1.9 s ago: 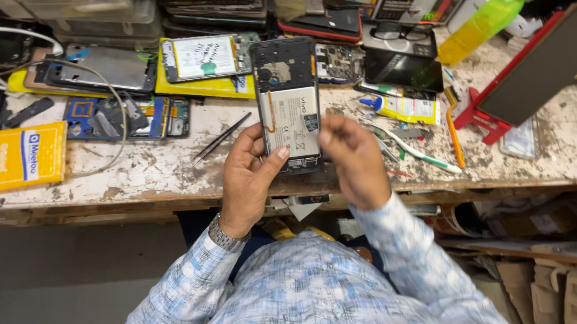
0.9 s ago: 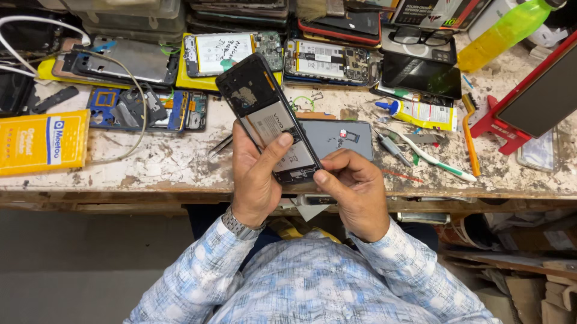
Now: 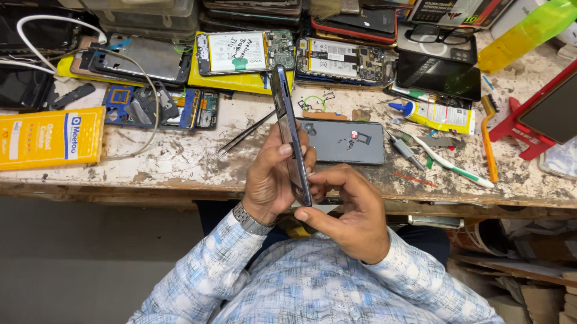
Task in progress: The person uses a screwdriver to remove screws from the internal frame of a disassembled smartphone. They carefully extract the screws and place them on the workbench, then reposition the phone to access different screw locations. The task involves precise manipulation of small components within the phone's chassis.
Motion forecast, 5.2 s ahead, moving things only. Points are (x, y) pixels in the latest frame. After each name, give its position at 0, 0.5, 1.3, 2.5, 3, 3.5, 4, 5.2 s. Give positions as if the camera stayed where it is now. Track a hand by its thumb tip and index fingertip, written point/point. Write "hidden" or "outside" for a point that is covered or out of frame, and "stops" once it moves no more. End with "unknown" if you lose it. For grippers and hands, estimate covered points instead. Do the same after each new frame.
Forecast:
opened Vivo smartphone with exposed battery: (291, 135) (291, 137) (269, 135) (276, 141) (292, 148) (315, 135) (310, 137) (309, 135)
black SIM tray with red and white SIM card: (360, 137) (360, 137) (360, 137) hidden (361, 122) (339, 141) stops
left hand: (287, 148)/(298, 129) (311, 161)/(294, 119) (281, 148)/(263, 119) (279, 155)/(272, 116) (305, 159)/(302, 137) (334, 152)/(331, 145) (330, 153)/(327, 146) (326, 154)/(324, 145)
right hand: (300, 212)/(311, 178) (326, 165)/(332, 153) (331, 184)/(333, 163) (353, 136)/(363, 134) (364, 121)/(369, 116) (347, 145)/(353, 135) (342, 146)/(339, 139) (347, 143)/(349, 138)

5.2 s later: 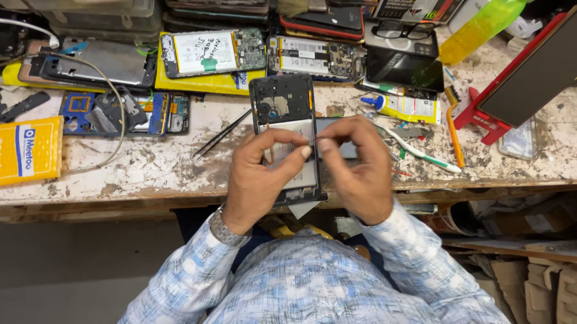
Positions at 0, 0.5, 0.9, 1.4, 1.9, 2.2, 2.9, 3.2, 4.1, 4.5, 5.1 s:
opened Vivo smartphone with exposed battery: (287, 135) (289, 173) (288, 180) (292, 189) (303, 210) (306, 215) (299, 224) (295, 221) (290, 220) stops
black SIM tray with red and white SIM card: (315, 142) (333, 116) (313, 128) hidden hidden hidden hidden (328, 173) (319, 170) (320, 171) hidden
left hand: (304, 154)/(301, 145) (281, 172)/(286, 165) (283, 176)/(288, 168) (293, 183)/(296, 176) (300, 210)/(302, 201) (304, 217)/(306, 206) (296, 211)/(304, 207) (290, 207)/(298, 205) (286, 206)/(296, 204) stops
right hand: (324, 142)/(327, 137) (351, 122)/(347, 120) (341, 140)/(322, 129) (356, 159)/(332, 148) (360, 175)/(356, 174) (362, 192)/(360, 193) (347, 180)/(340, 177) (344, 178)/(339, 171) (335, 171)/(331, 165) (337, 176)/(335, 171) (330, 198)/(323, 174)

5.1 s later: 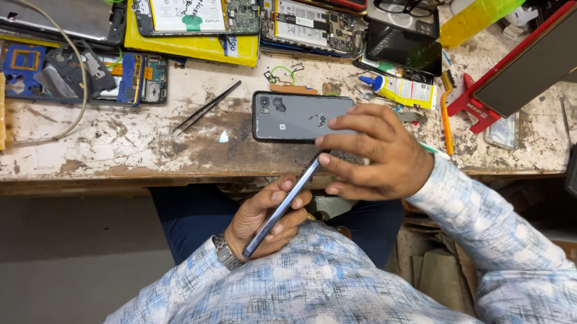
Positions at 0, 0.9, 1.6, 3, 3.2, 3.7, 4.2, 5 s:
opened Vivo smartphone with exposed battery: (284, 205) (292, 181) (241, 130) (260, 144) (258, 142) (263, 140) (266, 142) (267, 142)
small silver precision screwdriver: hidden hidden (374, 124) (351, 122) (353, 120) (317, 139) (319, 143) (319, 144)
left hand: (278, 191)/(288, 189) (292, 186)/(290, 174) (258, 150)/(244, 113) (268, 147)/(273, 126) (265, 145)/(273, 128) (275, 142)/(279, 130) (276, 142)/(279, 139) (276, 143)/(280, 139)
right hand: (329, 186)/(325, 160) (330, 192)/(344, 161) (375, 134)/(386, 126) (351, 123)/(355, 119) (354, 120)/(358, 118) (326, 142)/(334, 133) (327, 145)/(332, 136) (326, 147)/(334, 139)

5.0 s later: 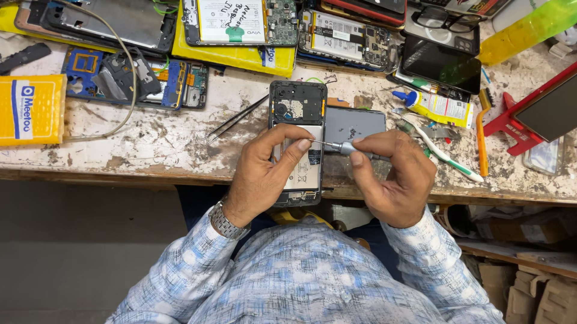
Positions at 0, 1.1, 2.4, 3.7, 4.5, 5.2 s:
small silver precision screwdriver: (350, 148) (331, 99) (349, 126) (333, 102) (323, 92) (324, 90)
left hand: (306, 145)/(309, 141) (302, 154)/(317, 134) (300, 136)/(309, 121) stops
right hand: (356, 152)/(364, 144) (338, 105)/(342, 93) (360, 122)/(356, 119) (343, 111)/(346, 100) (321, 107)/(329, 86) (329, 112)/(332, 77)

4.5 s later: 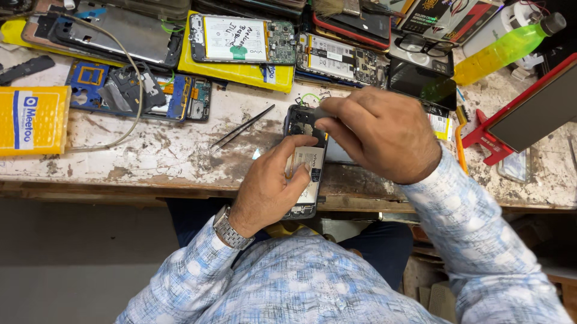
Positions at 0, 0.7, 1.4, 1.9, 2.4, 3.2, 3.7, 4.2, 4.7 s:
opened Vivo smartphone with exposed battery: (302, 162) (304, 161) (308, 162) (316, 167) (311, 154) (311, 153) (301, 141) stops
small silver precision screwdriver: (323, 112) (325, 110) hidden hidden hidden (323, 97) (379, 132) (379, 148) (379, 148)
left hand: (305, 167)/(311, 140) (306, 165)/(312, 138) (307, 158)/(313, 131) (320, 160)/(325, 134) (311, 157)/(317, 130) (313, 153)/(318, 129) (303, 145)/(305, 125) (303, 146)/(310, 136) (305, 146)/(311, 136)
right hand: (321, 126)/(328, 107) (330, 129)/(332, 99) (313, 114)/(331, 101) (338, 110)/(334, 79) (335, 113)/(330, 91) (325, 110)/(318, 84) (378, 131)/(387, 124) (380, 151)/(387, 143) (378, 152)/(385, 145)

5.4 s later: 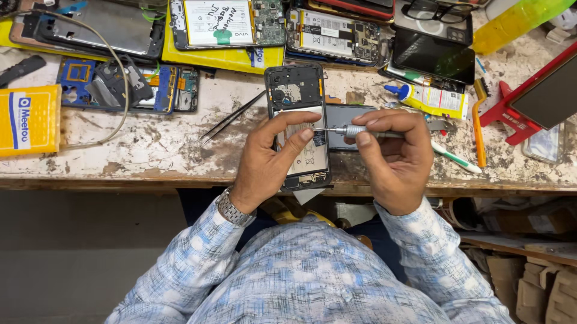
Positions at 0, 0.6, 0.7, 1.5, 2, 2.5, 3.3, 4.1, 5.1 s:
opened Vivo smartphone with exposed battery: (298, 127) (298, 128) (297, 127) (274, 101) (272, 102) (276, 100) (279, 98) (272, 100) (271, 102)
small silver precision screwdriver: (354, 131) (352, 135) (351, 135) (364, 147) (353, 148) (352, 143) (360, 143) (351, 141) (356, 146)
left hand: (311, 133)/(317, 119) (307, 131)/(310, 129) (308, 131)/(310, 128) (290, 131)/(275, 83) (289, 133)/(275, 84) (290, 133)/(279, 85) (293, 131)/(280, 86) (288, 134)/(271, 87) (286, 134)/(270, 88)
right hand: (363, 134)/(376, 125) (355, 141)/(370, 133) (354, 142)/(368, 136) (369, 158)/(376, 154) (358, 159)/(361, 155) (349, 153)/(352, 129) (360, 151)/(365, 130) (362, 158)/(358, 140) (345, 150)/(357, 133)

